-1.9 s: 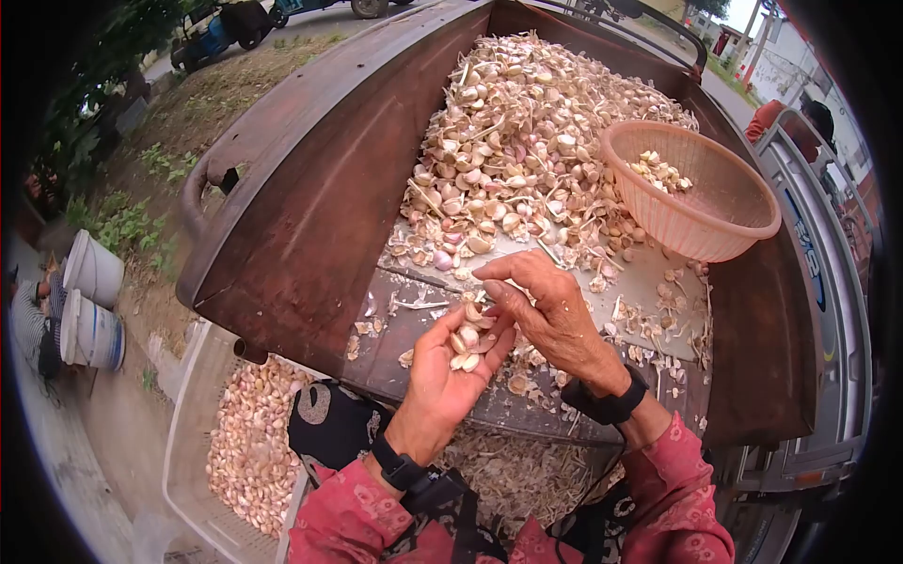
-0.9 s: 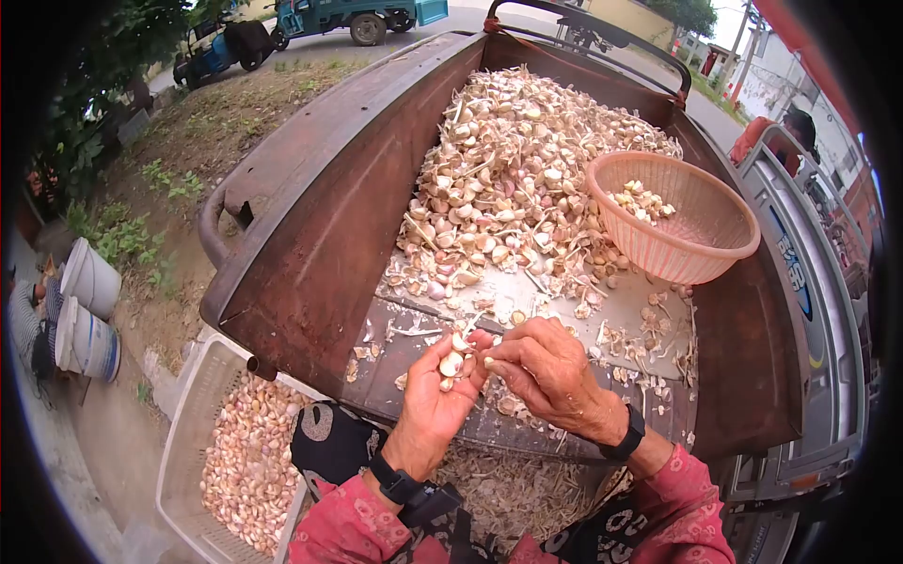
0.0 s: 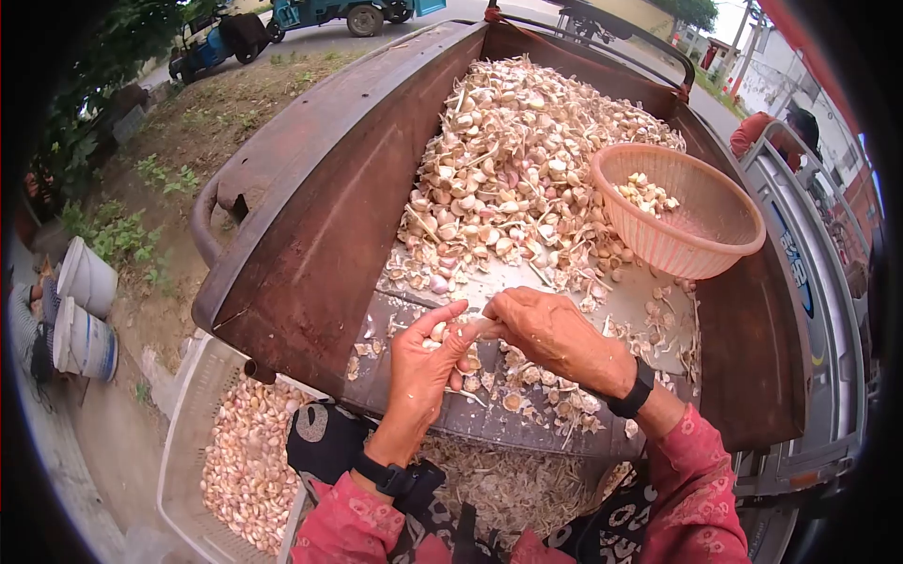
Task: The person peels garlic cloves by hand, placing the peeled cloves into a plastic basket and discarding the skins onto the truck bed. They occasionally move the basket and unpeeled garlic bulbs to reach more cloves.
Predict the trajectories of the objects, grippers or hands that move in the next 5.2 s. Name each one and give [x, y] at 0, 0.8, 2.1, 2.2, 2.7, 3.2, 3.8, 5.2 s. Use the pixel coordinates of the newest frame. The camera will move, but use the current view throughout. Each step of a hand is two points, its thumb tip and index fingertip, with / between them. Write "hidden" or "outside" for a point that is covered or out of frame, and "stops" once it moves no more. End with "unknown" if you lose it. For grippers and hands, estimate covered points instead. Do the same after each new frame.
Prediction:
handful of garlic cloves: [443, 338] [295, 465] hidden hidden hidden hidden hidden hidden
handful of garlic cloves: hidden hidden [488, 419] [477, 420] [436, 395] [412, 329] [412, 316] [452, 341]
left hand: [471, 325]/[467, 310] [267, 439]/[286, 426] [485, 424]/[480, 406] [474, 412]/[463, 396] [432, 395]/[431, 380] [406, 323]/[419, 311] [405, 308]/[419, 302] [446, 322]/[459, 318]
right hand: [499, 328]/[504, 316] [512, 339]/[504, 320] [501, 428]/[505, 409] [496, 433]/[507, 412] [363, 545]/[345, 488] [522, 355]/[523, 322] [456, 301]/[463, 293] outside

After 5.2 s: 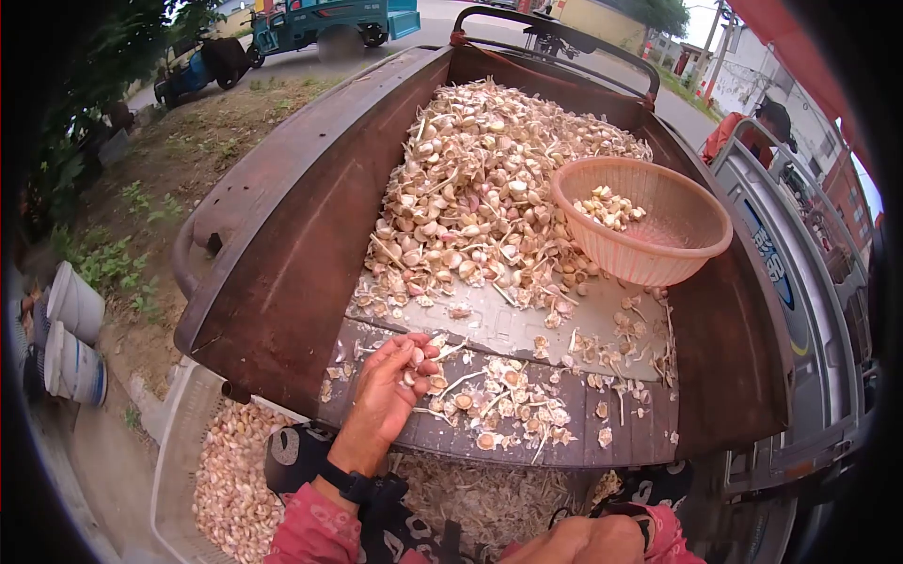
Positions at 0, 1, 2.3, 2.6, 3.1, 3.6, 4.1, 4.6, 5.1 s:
handful of garlic cloves: [415, 362] [418, 361] [443, 366] [447, 373] [453, 386] [460, 384] [464, 390] [469, 377] [462, 391]
garlic clove: hidden hidden hidden hidden [512, 341] [542, 468] hidden hidden hidden
left hand: [408, 345]/[421, 340] [447, 344]/[454, 338] [440, 333]/[463, 339] [443, 344]/[463, 349] [464, 351]/[476, 354] [465, 353]/[483, 359] [469, 357]/[486, 366] [451, 340]/[486, 353] [473, 353]/[489, 361]
right hand: outside [495, 315]/[499, 317] [514, 303]/[507, 295] [541, 297]/[536, 288] [520, 342]/[508, 336] [563, 467]/[528, 447] outside [519, 372]/[516, 346] [534, 336]/[532, 332]

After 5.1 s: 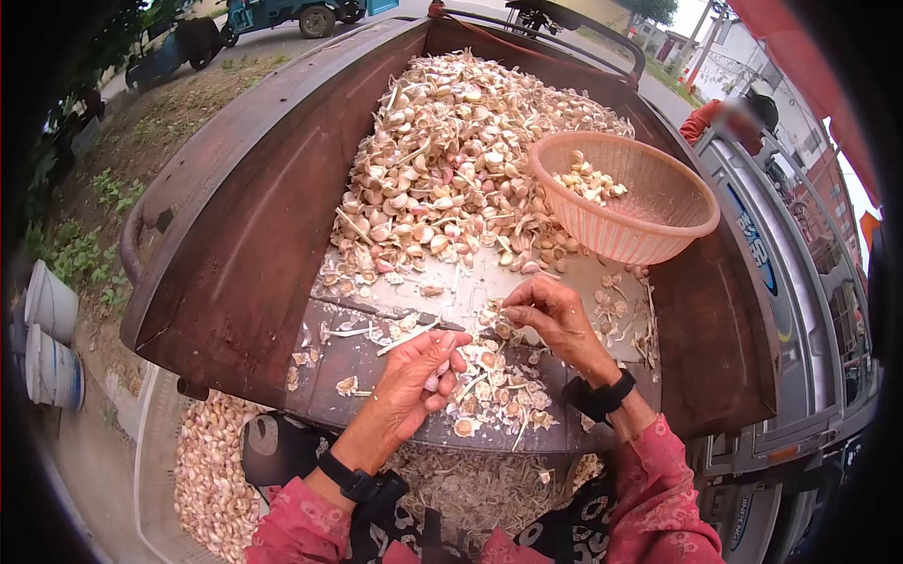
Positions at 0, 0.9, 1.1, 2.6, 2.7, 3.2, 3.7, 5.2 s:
left hand: [448, 334]/[464, 343] [432, 342]/[447, 343] [434, 342]/[445, 341] [433, 339]/[455, 344] [432, 338]/[457, 344] [429, 337]/[446, 338] [435, 344]/[448, 344] [419, 330]/[439, 333]
right hand: [512, 315]/[511, 311] [538, 269]/[539, 261] [526, 271]/[528, 261] outside outside [518, 254]/[516, 245] [531, 325]/[522, 314] [504, 263]/[498, 254]

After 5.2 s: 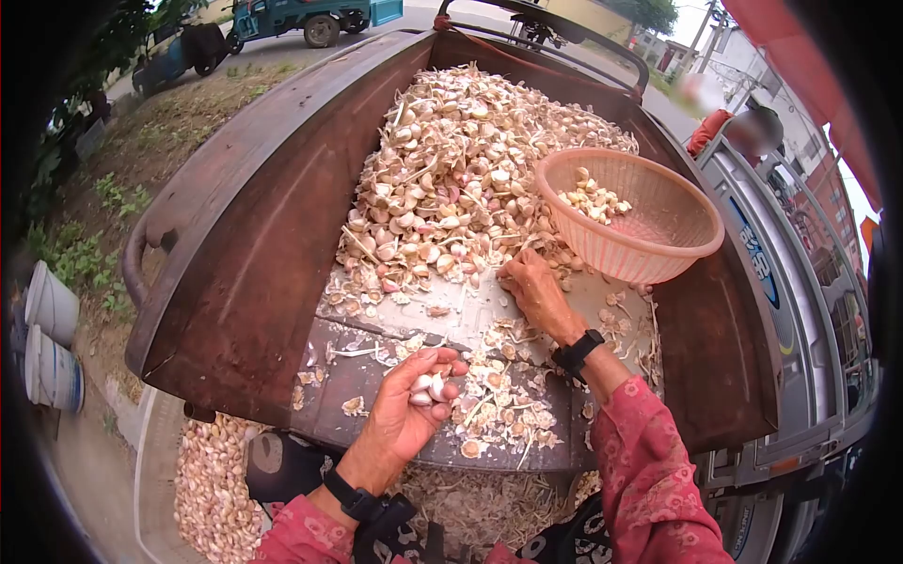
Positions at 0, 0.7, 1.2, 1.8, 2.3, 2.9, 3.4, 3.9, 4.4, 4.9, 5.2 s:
handful of garlic cloves: [429, 389] [428, 393] [429, 395] [438, 393] [437, 403] [437, 405] [435, 405] [440, 410] [368, 458] hidden hidden
garlic clove: hidden hidden hidden hidden hidden [531, 298] [530, 370] [516, 518] hidden hidden hidden
left hand: [426, 352]/[446, 355] [425, 358]/[443, 359] [427, 359]/[445, 360] [431, 351]/[453, 361] [438, 359]/[456, 361] [440, 363]/[456, 363] [438, 363]/[453, 363] [440, 361]/[463, 369] [355, 422]/[380, 414] [234, 507]/[214, 469] [416, 481]/[419, 449]

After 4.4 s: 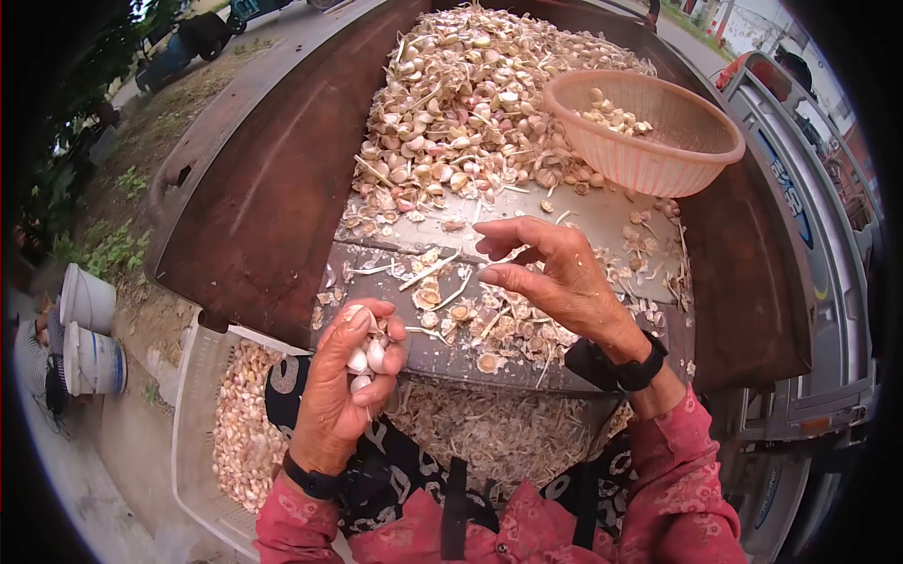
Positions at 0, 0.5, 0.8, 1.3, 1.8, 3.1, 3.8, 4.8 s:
heap of garlic skins and stems: [501, 321] [501, 321] [501, 321] [501, 321] [501, 321] [511, 399] hidden hidden
left hand: [352, 316]/[379, 311] [245, 422]/[230, 387] [416, 384]/[419, 349] [476, 353]/[480, 342] [257, 432]/[244, 401] [494, 396]/[489, 343] [450, 306]/[456, 287] [457, 327]/[462, 302]
right hand: [494, 272]/[487, 233] [507, 311]/[505, 291] [486, 321]/[488, 309] [497, 351]/[497, 355] [605, 285]/[615, 244] [520, 412]/[496, 356] [392, 137]/[407, 121] [540, 298]/[536, 242]

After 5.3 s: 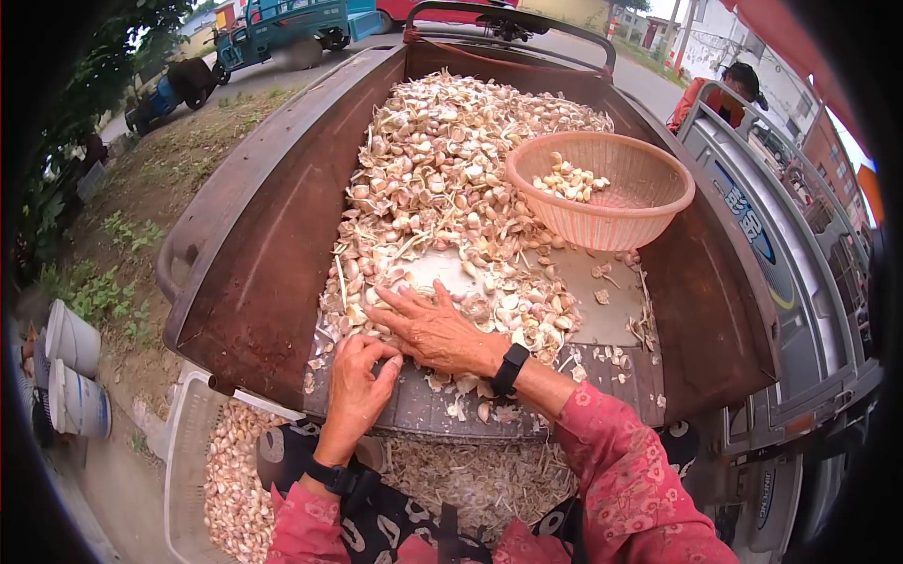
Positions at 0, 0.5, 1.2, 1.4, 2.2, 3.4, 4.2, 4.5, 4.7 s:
brown dirt clod: [474, 309] [474, 309] [479, 321] [484, 318] [865, 294] [644, 508] hidden hidden hidden
left hand: [395, 363]/[392, 353] outside/[431, 560] unknown
right hand: [399, 347]/[380, 307] [554, 309]/[550, 296] [495, 316]/[468, 295] [496, 320]/[480, 292] [830, 289]/[806, 253] [647, 517]/[633, 449] [564, 353]/[559, 334] [513, 357]/[507, 352] [514, 364]/[508, 358]

